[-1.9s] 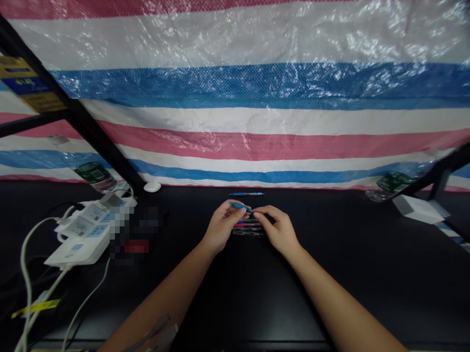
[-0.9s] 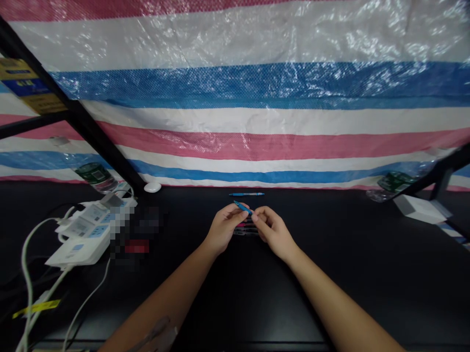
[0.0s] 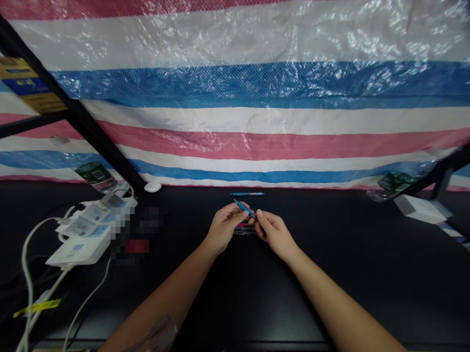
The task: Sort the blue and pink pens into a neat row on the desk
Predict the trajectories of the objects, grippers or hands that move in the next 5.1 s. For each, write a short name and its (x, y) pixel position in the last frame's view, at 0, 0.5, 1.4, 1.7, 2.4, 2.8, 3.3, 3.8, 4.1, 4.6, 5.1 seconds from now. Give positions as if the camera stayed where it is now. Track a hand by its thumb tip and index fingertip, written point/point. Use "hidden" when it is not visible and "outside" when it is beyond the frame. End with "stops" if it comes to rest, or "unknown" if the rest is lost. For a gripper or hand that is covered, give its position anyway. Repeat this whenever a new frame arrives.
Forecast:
blue pen: (248, 211) (248, 210) (251, 209) (253, 208) (251, 213) (253, 219) (248, 224) stops
blue pen: (246, 194) (246, 194) (246, 194) (246, 194) (246, 194) (246, 194) (246, 194) (246, 195) (256, 193) (253, 207) (245, 207)
left hand: (248, 212)/(248, 207) (246, 211)/(247, 207) (246, 211)/(243, 205) (246, 211)/(243, 205) (240, 212)/(241, 211) (253, 241)/(253, 216) (254, 239)/(255, 215) (255, 238)/(254, 216) (254, 238)/(253, 216) (236, 203)/(240, 194) (232, 200)/(235, 199)
right hand: (257, 211)/(251, 225) (256, 211)/(251, 227) (281, 198)/(264, 203) (281, 198)/(264, 203) (263, 209)/(262, 211) (261, 212)/(260, 215) (267, 202)/(258, 203) (256, 196)/(256, 192) (267, 196)/(263, 203) (271, 205)/(268, 217) (259, 212)/(259, 217)

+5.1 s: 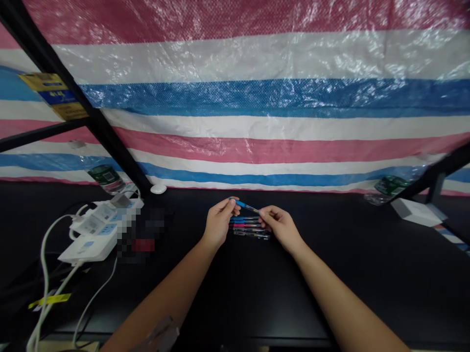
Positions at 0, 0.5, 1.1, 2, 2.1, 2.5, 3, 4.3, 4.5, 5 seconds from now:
blue pen: (248, 206) (247, 208) (247, 208) (241, 207) (238, 205) (237, 204) (245, 208) (249, 210) stops
left hand: (234, 200)/(238, 200) (241, 204)/(241, 201) (243, 206)/(243, 201) (242, 203)/(240, 206) (237, 199)/(237, 205) (234, 197)/(235, 206) (244, 204)/(242, 206) (250, 211)/(249, 208) stops
right hand: (261, 212)/(260, 217) (265, 208)/(257, 213) (261, 212)/(256, 210) (257, 216)/(253, 217) (257, 216)/(253, 217) (258, 217)/(254, 217) (260, 216)/(253, 214) (260, 214)/(257, 217) (257, 217)/(258, 221) (260, 214)/(258, 230)

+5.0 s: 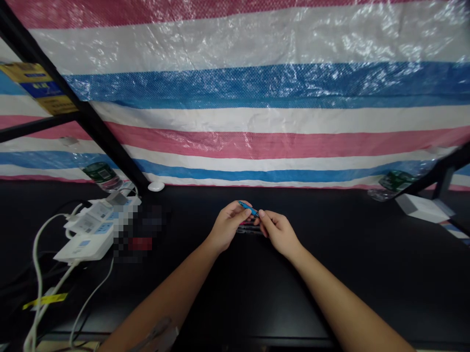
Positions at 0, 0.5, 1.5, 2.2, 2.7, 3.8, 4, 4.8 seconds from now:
left hand: (250, 210)/(251, 207) (250, 211)/(251, 207) (249, 210)/(249, 205) (245, 206)/(244, 201) (247, 208)/(244, 203) (248, 209)/(245, 203) (244, 206)/(242, 201) (248, 221)/(250, 211)
right hand: (260, 211)/(258, 228) (260, 209)/(256, 227) (262, 209)/(256, 221) (281, 199)/(262, 201) (286, 196)/(267, 201) (282, 196)/(268, 200) (280, 197)/(268, 200) (257, 221)/(257, 210)

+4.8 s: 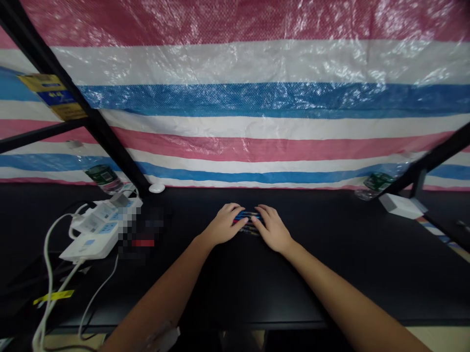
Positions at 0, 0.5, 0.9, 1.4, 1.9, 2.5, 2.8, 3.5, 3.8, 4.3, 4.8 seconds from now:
blue pen: (248, 213) (248, 214) (245, 204) (245, 195) stops
pink pen: (247, 222) (247, 222) (245, 212) (245, 203) (248, 206) (248, 201) stops
clear gray pen: (249, 232) (247, 229) hidden hidden hidden (246, 212) (248, 205) (245, 205) stops
left hand: (245, 219)/(247, 210) (243, 231)/(246, 215) (242, 217)/(244, 203) (242, 209)/(245, 196) (242, 212)/(238, 193) (240, 213)/(238, 211) (232, 199)/(236, 198) (231, 198)/(234, 198) (239, 202)/(239, 200) (239, 203)/(240, 201) (244, 208)/(243, 206)
right hand: (254, 219)/(254, 209) (248, 233)/(248, 212) (246, 219)/(247, 202) (246, 209)/(246, 194) (254, 208)/(256, 196) (258, 208)/(256, 209) (261, 200)/(262, 215) (250, 213)/(251, 209) (255, 206)/(248, 214) (248, 218)/(251, 212) (247, 218)/(251, 212)

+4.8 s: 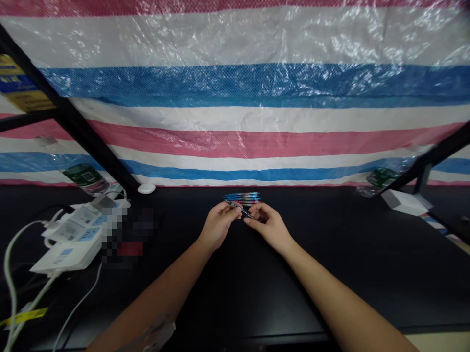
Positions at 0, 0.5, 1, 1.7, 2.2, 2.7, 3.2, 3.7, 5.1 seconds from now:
clear gray pen: (242, 209) (234, 205) (230, 204) (229, 201) (232, 201) (230, 202) (233, 213) (232, 221) (217, 202)
left hand: (241, 210)/(240, 207) (232, 201)/(233, 203) (223, 195)/(225, 202) (226, 196)/(228, 200) (232, 201)/(234, 193) (229, 200)/(229, 198) (236, 214)/(233, 219) (240, 225)/(240, 226) (236, 206)/(222, 210)
right hand: (245, 220)/(249, 213) (247, 215)/(244, 216) (246, 216)/(243, 218) (245, 216)/(242, 218) (246, 215)/(243, 220) (245, 216)/(242, 222) (254, 208)/(252, 214) (255, 206)/(253, 212) (246, 215)/(247, 224)

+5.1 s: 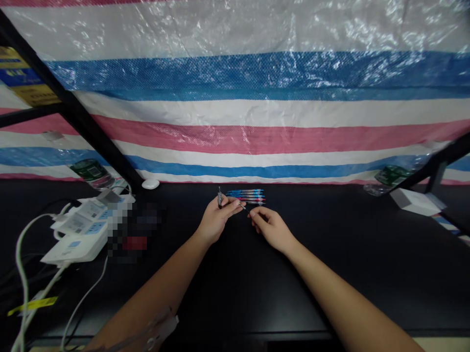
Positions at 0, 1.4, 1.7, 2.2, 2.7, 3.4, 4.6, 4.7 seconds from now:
clear gray pen: (220, 198) (239, 203) (241, 204) (237, 199) (249, 208) (246, 205) (247, 201) (249, 201)
left hand: (240, 203)/(225, 206) (244, 205)/(244, 203) (244, 204)/(244, 202) (227, 193)/(224, 194) (248, 208)/(248, 205) (246, 209)/(249, 205) (240, 205)/(238, 198) (241, 205)/(239, 198)
right hand: (250, 212)/(251, 221) (250, 214)/(246, 216) (250, 215)/(252, 209) (258, 208)/(259, 206) (253, 213)/(253, 211) (250, 213)/(252, 217) (273, 197)/(264, 198) (275, 195)/(264, 200)

